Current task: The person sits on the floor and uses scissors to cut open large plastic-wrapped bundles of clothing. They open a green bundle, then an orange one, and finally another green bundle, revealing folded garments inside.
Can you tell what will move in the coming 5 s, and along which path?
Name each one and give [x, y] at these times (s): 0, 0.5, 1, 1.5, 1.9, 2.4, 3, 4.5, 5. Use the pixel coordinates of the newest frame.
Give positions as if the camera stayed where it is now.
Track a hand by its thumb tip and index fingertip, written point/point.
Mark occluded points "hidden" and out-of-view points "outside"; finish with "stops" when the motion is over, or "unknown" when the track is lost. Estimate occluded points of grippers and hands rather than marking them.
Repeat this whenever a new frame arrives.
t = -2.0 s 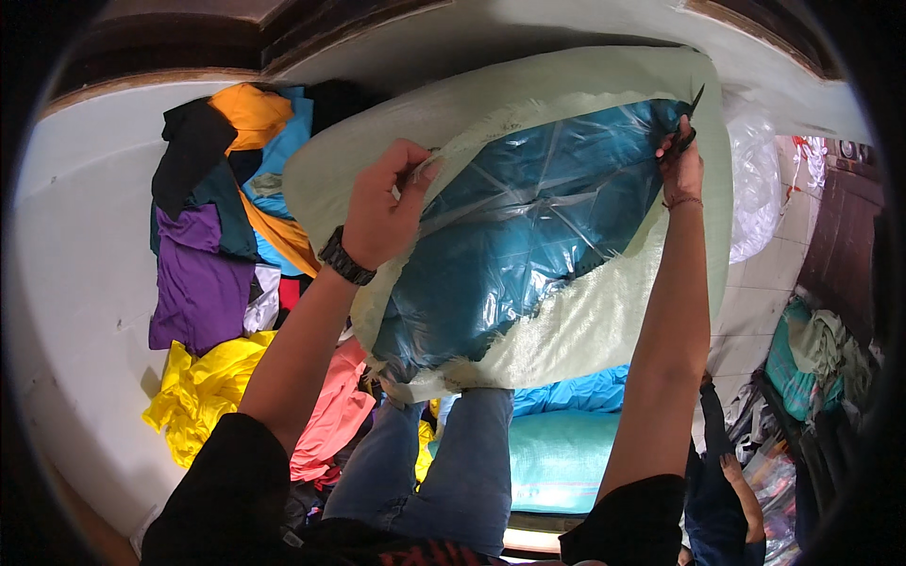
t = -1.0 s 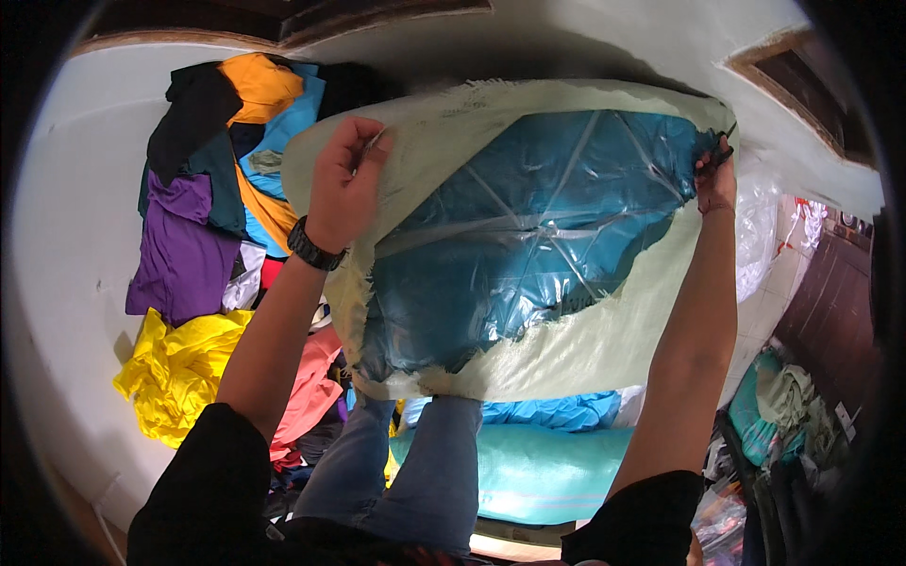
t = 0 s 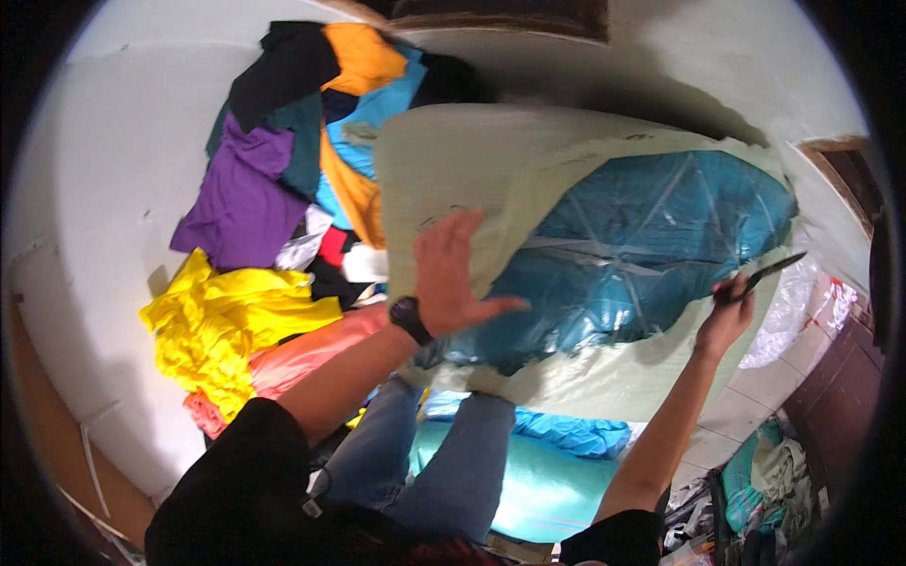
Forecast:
black scissors: [750, 279] [499, 371] [434, 356] [403, 330] [395, 292] [398, 333] [401, 274] [381, 250] [393, 216]
pale green woven sack: [510, 177] [516, 183] [493, 241] [461, 246] [424, 249] [415, 253] [419, 255] [448, 252] [429, 248]
left hand: [511, 295]/[477, 219] [389, 280]/[394, 271] [396, 335]/[396, 325] [384, 335]/[383, 328] [359, 326]/[357, 319] [349, 335]/[349, 328] [348, 348]/[346, 342] [377, 266]/[376, 261] [370, 274]/[369, 270]
right hand: [738, 278]/[730, 284] [484, 392]/[496, 386] [419, 378]/[435, 385] [394, 344]/[405, 360] [388, 304]/[397, 318] [390, 346]/[395, 361] [392, 280]/[402, 296] [371, 258]/[386, 272] [375, 222]/[403, 227]

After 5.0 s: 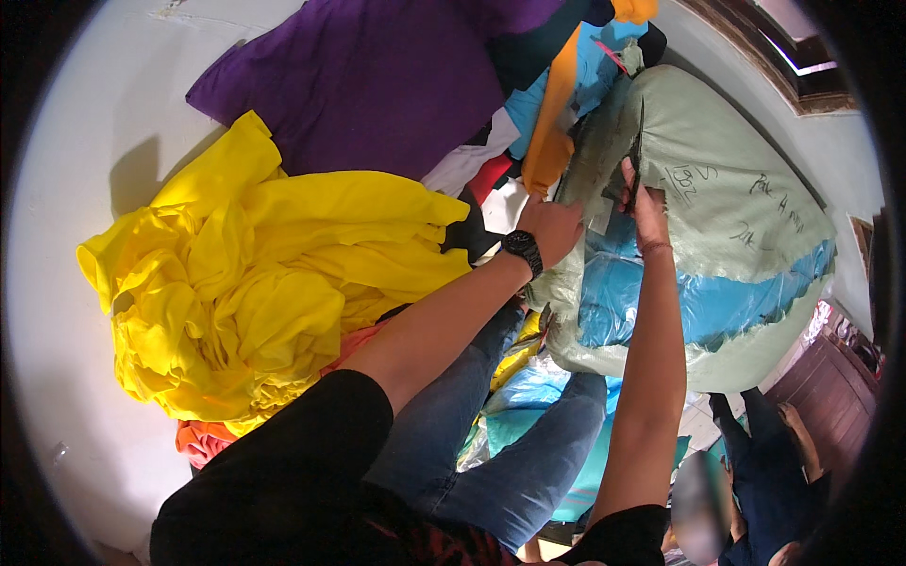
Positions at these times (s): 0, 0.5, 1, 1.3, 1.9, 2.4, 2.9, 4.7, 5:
black scissors: [636, 164] [652, 123] [712, 45] [694, 196] [583, 372] [581, 346] [569, 342] [552, 386] [568, 382]
pale green woven sack: [715, 219] [731, 203] [715, 175] [751, 210] [726, 245] [720, 246] [713, 243] [743, 236] [780, 210]
plastic-wrapped blue clothing bundle: [701, 304] [701, 304] [701, 304] [701, 304] [701, 304] [701, 304] [701, 304] [641, 286] [690, 266]
left hand: [579, 226]/[569, 221] [569, 227]/[560, 221] [537, 217]/[528, 214] [565, 259]/[580, 227] [541, 330]/[547, 323] [539, 334]/[546, 332] [543, 333]/[549, 333] [616, 303]/[597, 299] [740, 333]/[725, 337]
right hand: [624, 164]/[622, 180] [642, 115]/[640, 142] [699, 36]/[697, 61] [675, 224]/[675, 228] [573, 394]/[588, 375] [611, 365]/[608, 353] [593, 357]/[590, 339] [562, 395]/[564, 384] [565, 395]/[580, 385]

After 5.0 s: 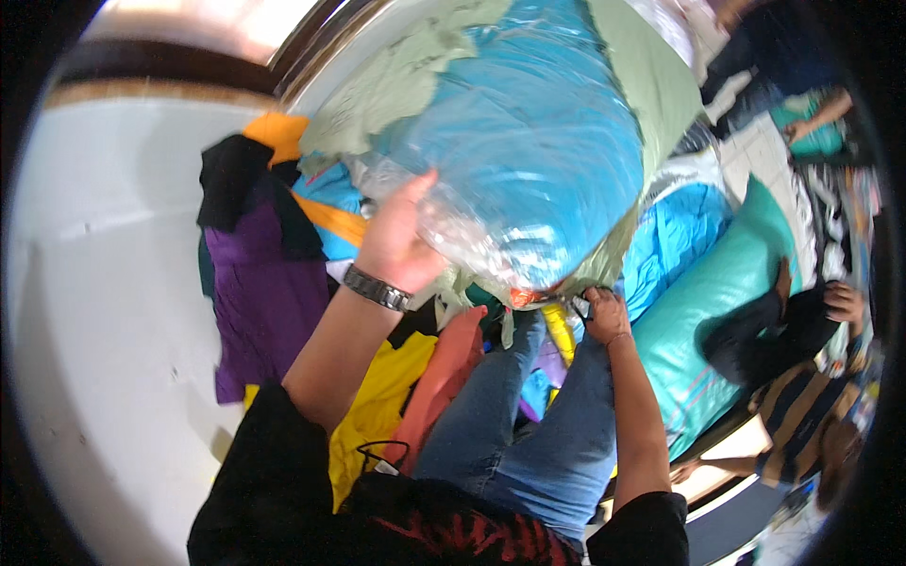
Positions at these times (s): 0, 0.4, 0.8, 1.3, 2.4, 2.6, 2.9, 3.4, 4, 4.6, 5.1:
black scissors: [578, 306] [570, 290] [614, 324] [608, 444] hidden hidden hidden hidden hidden hidden hidden
pale green woven sack: [396, 85] [412, 72] [445, 99] stops
plastic-wrapped blue clothing bundle: [524, 141] [531, 160] [528, 177] [521, 173] [524, 162] [531, 180] [523, 189] [470, 353] [457, 286] [482, 293] [590, 452]
left hand: [431, 171]/[461, 174] [444, 149]/[467, 147] [440, 202]/[459, 201] [441, 259]/[455, 260] [450, 269]/[465, 266] [460, 275]/[478, 272] [472, 313]/[489, 307] [261, 504]/[243, 466] [286, 468]/[279, 450] [303, 493]/[298, 475] [144, 477]/[142, 456]
right hand: [590, 315]/[587, 296] [585, 316]/[592, 294] [605, 351]/[614, 345] [608, 431]/[598, 442] [622, 280]/[610, 301] [576, 258]/[547, 268] [616, 286]/[573, 262] [416, 495]/[387, 467] [636, 261]/[608, 272] [629, 274]/[598, 286] [780, 395]/[765, 434]

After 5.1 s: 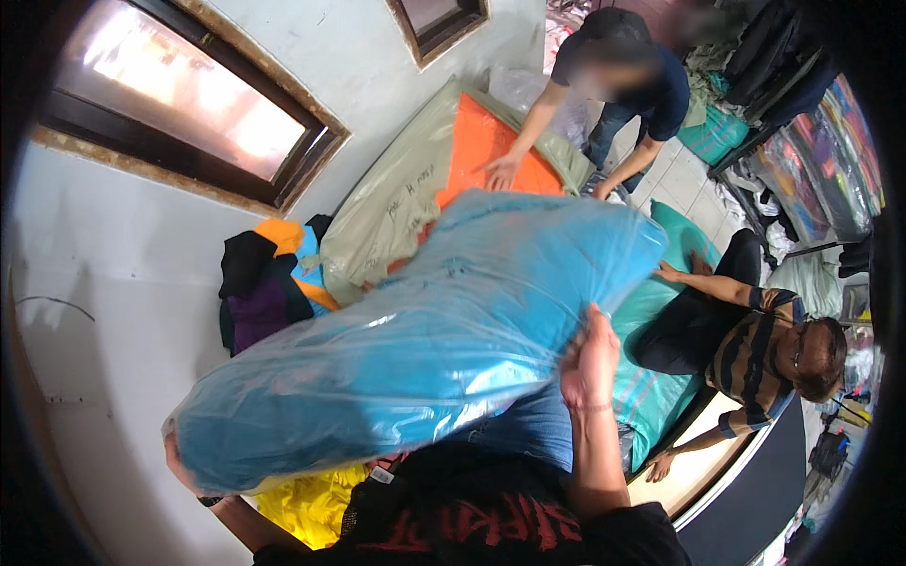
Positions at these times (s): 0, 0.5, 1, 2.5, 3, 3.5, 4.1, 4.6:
plastic-wrapped blue clothing bundle: [439, 333] [465, 273] [437, 259] [436, 250] [433, 251] [481, 265] [518, 264] [583, 288]
left hand: [177, 431]/[180, 417] [201, 371]/[207, 366] [203, 371]/[208, 368] [341, 328]/[314, 346] [336, 338]/[335, 340] [374, 375]/[367, 377] [400, 366]/[392, 366] [419, 377]/[418, 370]
right hand: [592, 304]/[591, 330] [493, 168]/[483, 192] [441, 145]/[433, 169] [516, 289]/[513, 314] [538, 290]/[523, 301] [590, 294]/[574, 301] [620, 290]/[611, 299] [680, 339]/[670, 357]

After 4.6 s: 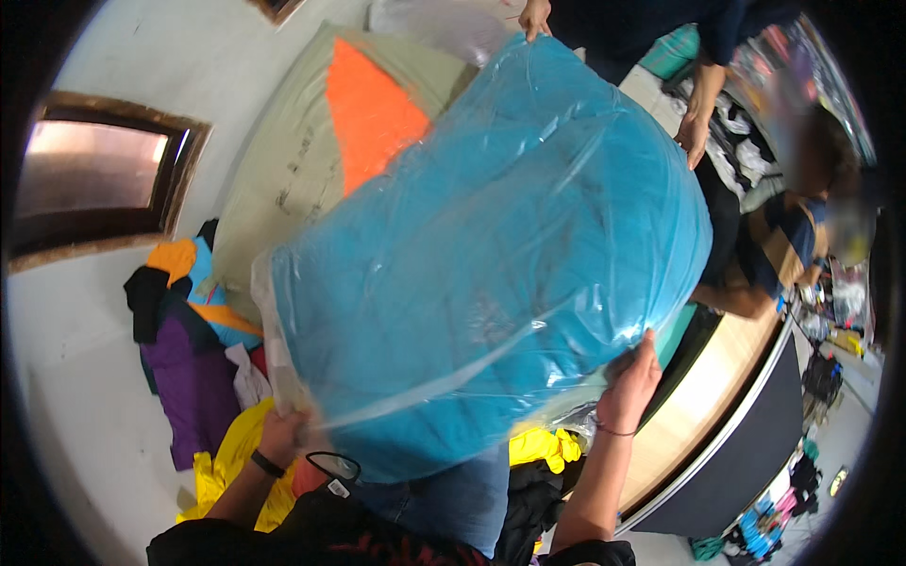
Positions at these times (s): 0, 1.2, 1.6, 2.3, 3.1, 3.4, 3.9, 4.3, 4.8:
black scissors: hidden hidden [518, 452] [582, 528] [592, 490] [615, 465] [601, 477] hidden hidden
pale green woven sack: [294, 170] [294, 170] [294, 170] [294, 170] [303, 218] [307, 222] [307, 220] [309, 228] [293, 225]
plastic-wrapped blue clothing bundle: [488, 269] [517, 288] [507, 283] [575, 337] [589, 374] [587, 359] [573, 329] [560, 320] [560, 320]
plastic-wrapped orange clothing bundle: [368, 120] [368, 120] [368, 120] [368, 120] [368, 120] [368, 120] [368, 120] [368, 120] [367, 204]
left hand: [304, 412]/[303, 404] [418, 412]/[406, 416] [414, 404]/[397, 405] [546, 510]/[532, 509] [348, 359]/[342, 346] [336, 361]/[330, 345] [331, 346]/[326, 325] [347, 357]/[353, 333] [379, 369]/[381, 349]
right hand: [651, 333]/[636, 363] [552, 394]/[555, 401] [528, 441]/[519, 446] [586, 522]/[577, 530] [590, 487]/[590, 487] [615, 462]/[620, 463] [605, 471]/[606, 470] [637, 466]/[643, 466] [377, 321]/[377, 316]

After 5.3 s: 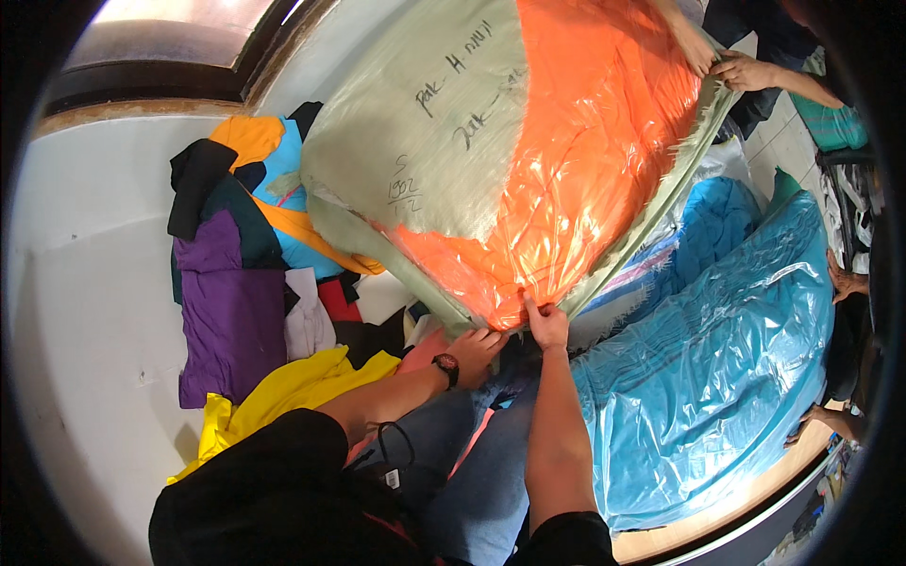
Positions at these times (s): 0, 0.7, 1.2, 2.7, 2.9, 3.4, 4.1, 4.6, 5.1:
pale green woven sack: [453, 141] [440, 137] [411, 135] [409, 124] stops
plastic-wrapped orange clothing bundle: [573, 156] [552, 162] [509, 136] [534, 137] [541, 156] [553, 152] outside [706, 496] [698, 486]
left hand: [485, 370]/[506, 337] [500, 378]/[501, 357] [483, 345]/[487, 340] [448, 283]/[450, 311] [441, 282]/[450, 302] [363, 292]/[377, 296] outside [583, 360]/[558, 315] [548, 382]/[513, 344]
right hand: [525, 296]/[536, 311] [517, 285]/[523, 304] [513, 271]/[524, 292] [507, 292]/[504, 310] [516, 269]/[524, 311] [500, 297]/[480, 319] outside [610, 565]/outside [612, 561]/[604, 560]

